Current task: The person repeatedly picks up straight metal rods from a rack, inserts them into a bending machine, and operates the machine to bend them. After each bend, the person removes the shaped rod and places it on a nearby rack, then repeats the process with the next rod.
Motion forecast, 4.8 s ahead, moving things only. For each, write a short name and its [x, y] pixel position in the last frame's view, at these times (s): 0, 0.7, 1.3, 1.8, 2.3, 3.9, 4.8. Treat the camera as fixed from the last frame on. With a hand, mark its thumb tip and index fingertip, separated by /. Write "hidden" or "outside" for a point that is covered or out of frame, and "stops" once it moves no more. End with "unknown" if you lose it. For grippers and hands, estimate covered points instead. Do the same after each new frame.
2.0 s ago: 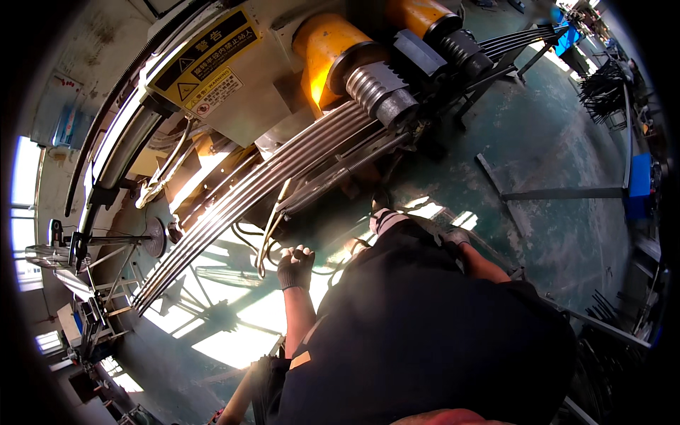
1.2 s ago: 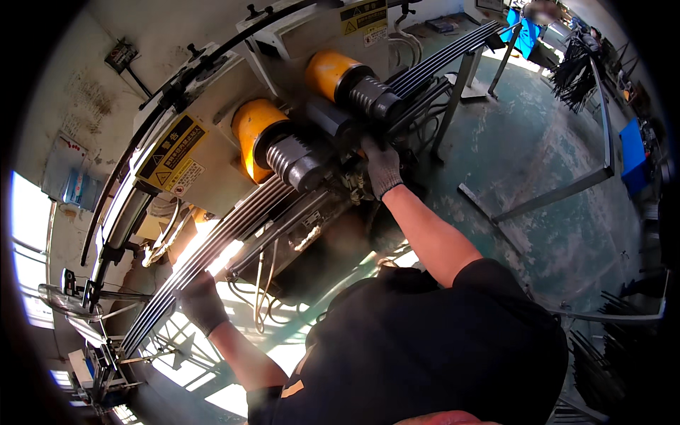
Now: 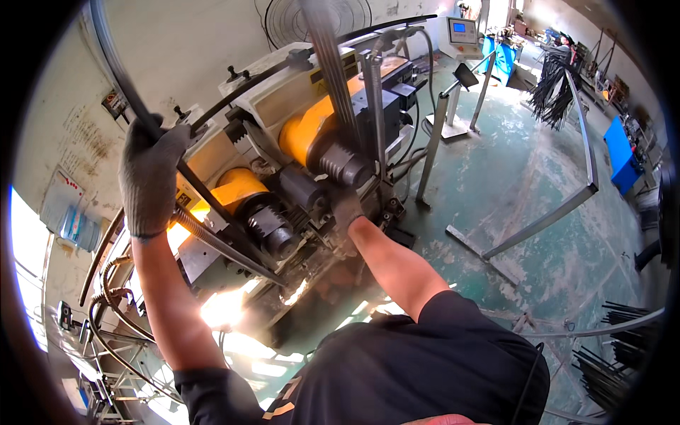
bundle of black metal rods: [218, 207] [220, 227] [212, 223] [210, 233] [218, 226] outside hidden
left hand: [179, 126]/[167, 124] [171, 134]/[166, 132] [168, 135]/[161, 129] [143, 161]/[144, 136] [134, 158]/[127, 151] outside unknown
right hand: [321, 183]/[323, 181] [320, 185]/[324, 183] [321, 185]/[322, 186] [325, 198]/[321, 197] [334, 198]/[331, 198] [296, 323]/[281, 313] unknown

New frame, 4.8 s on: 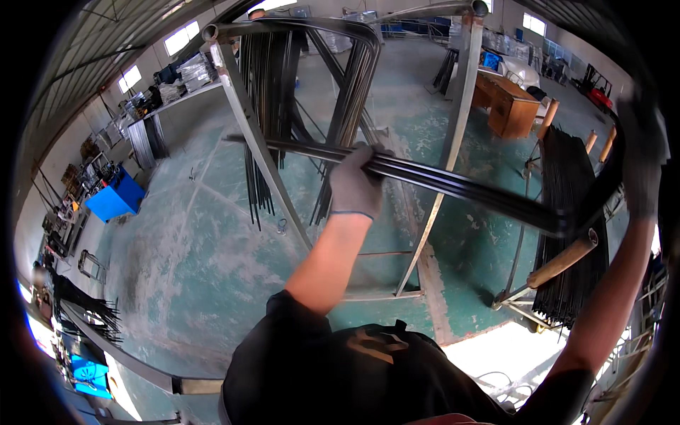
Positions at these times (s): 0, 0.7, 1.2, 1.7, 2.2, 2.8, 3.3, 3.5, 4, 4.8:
bundle of black metal rods: hidden hidden hidden hidden hidden [585, 302] [571, 344] [566, 386] hidden hidden
left hand: [365, 149]/[366, 145] [381, 234]/[380, 231] [563, 242]/[562, 241] [607, 250]/[609, 250] [592, 285]/[593, 285] [589, 281]/[588, 288] [601, 308]/[601, 307] [629, 316]/[628, 319] unknown
right hand: [624, 124]/[619, 119] [444, 215]/[445, 201] [583, 315]/[594, 315] [609, 321]/[608, 324] [599, 316]/[596, 319] [548, 383]/[546, 394] outside outside outside unknown

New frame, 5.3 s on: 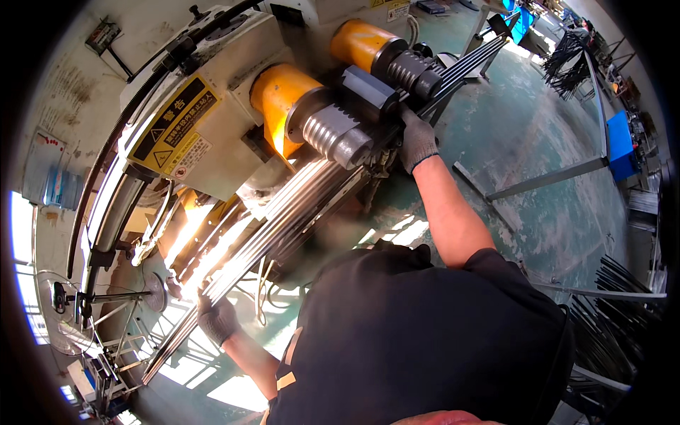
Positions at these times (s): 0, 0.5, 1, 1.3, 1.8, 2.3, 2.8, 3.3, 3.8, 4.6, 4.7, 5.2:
bundle of black metal rods: [308, 197] [304, 188] [301, 185] [302, 188] [291, 204] [274, 218] [245, 247] [255, 242] [310, 216] [301, 207] [293, 206] [286, 189]
left hand: [199, 291]/[199, 283] [227, 250]/[228, 240] [192, 284]/[191, 274] [228, 261]/[223, 252] [202, 279]/[204, 268] [240, 244]/[242, 230] [166, 347]/[165, 335] [150, 356]/[154, 343] [170, 373]/[175, 357] [233, 292]/[238, 284] [227, 297]/[236, 286] [195, 313]/[199, 293]
right hand: [403, 102]/[396, 101] [391, 102]/[383, 108] [381, 106]/[377, 116] [393, 108]/[384, 115] [416, 157]/[411, 156] [406, 172]/[402, 175] [413, 210]/[413, 219] [417, 241]/[418, 250] [406, 232]/[408, 230] [401, 219]/[406, 222] [406, 221]/[410, 226] [405, 131]/[400, 126]

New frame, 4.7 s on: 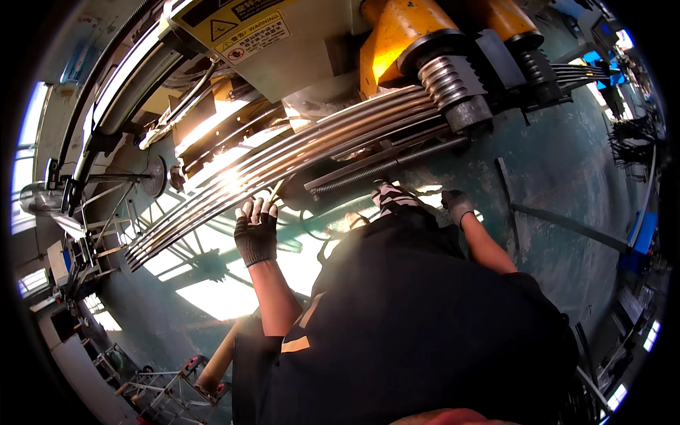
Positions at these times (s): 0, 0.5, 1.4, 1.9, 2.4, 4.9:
bundle of black metal rods: [345, 133] [362, 118] [394, 89] [413, 16] outside [411, 24]
left hand: [237, 210]/[250, 199] [197, 223]/[209, 201] unknown
right hand: [444, 195]/[445, 201] [501, 118]/[494, 108] [477, 87]/[481, 71] [482, 75]/[481, 66] [474, 67]/[472, 57] [478, 77]/[469, 68]

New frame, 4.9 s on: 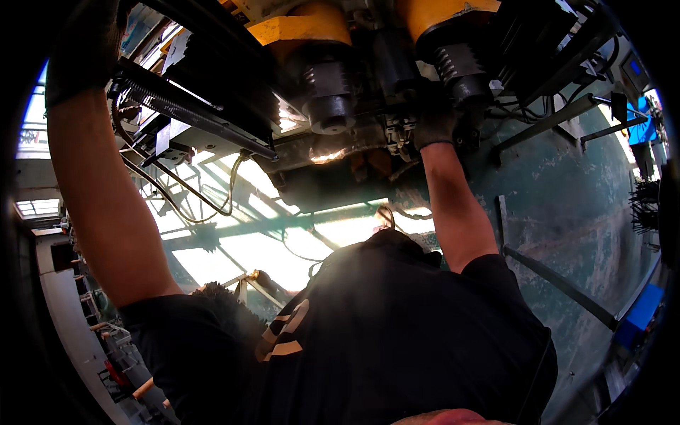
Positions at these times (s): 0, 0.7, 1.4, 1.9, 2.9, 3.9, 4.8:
bundle of black metal rods: [244, 53] [403, 234] [626, 312] hidden hidden hidden hidden
right hand: [426, 89]/[420, 81] [476, 188]/[473, 184] [619, 323]/[619, 324] [609, 267]/[615, 261] [259, 317]/[251, 310] [207, 317]/[206, 311] [301, 315]/[300, 305]

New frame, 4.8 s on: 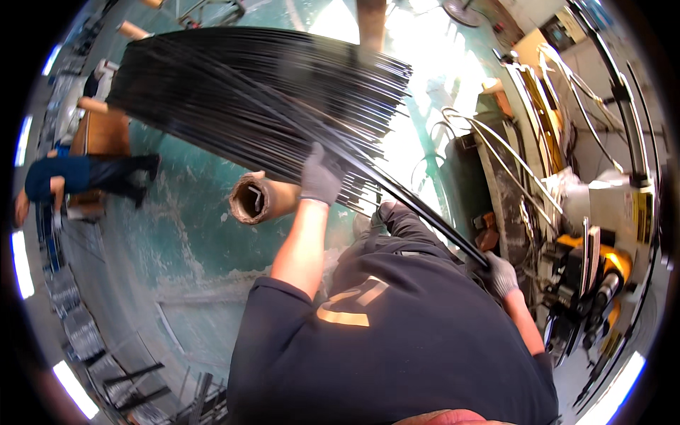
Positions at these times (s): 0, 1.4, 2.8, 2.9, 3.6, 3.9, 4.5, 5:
bundle of black metal rods: [356, 161] [566, 289] [583, 246] [583, 245] [572, 235] [583, 242] [570, 190] [560, 181]
left hand: [319, 144]/[336, 144] [588, 154]/[592, 154] [588, 157]/[586, 157] [588, 158]/[586, 158] [587, 160]/[585, 160] [593, 193]/[590, 196] [551, 69]/[556, 79] [530, 23]/[531, 34]
right hand: [474, 267]/[485, 264] [543, 354]/[542, 350] [575, 307]/[569, 308] [575, 305]/[568, 307] [548, 327]/[548, 324] [545, 322]/[541, 318] [507, 311]/[502, 309] [485, 298]/[478, 298]

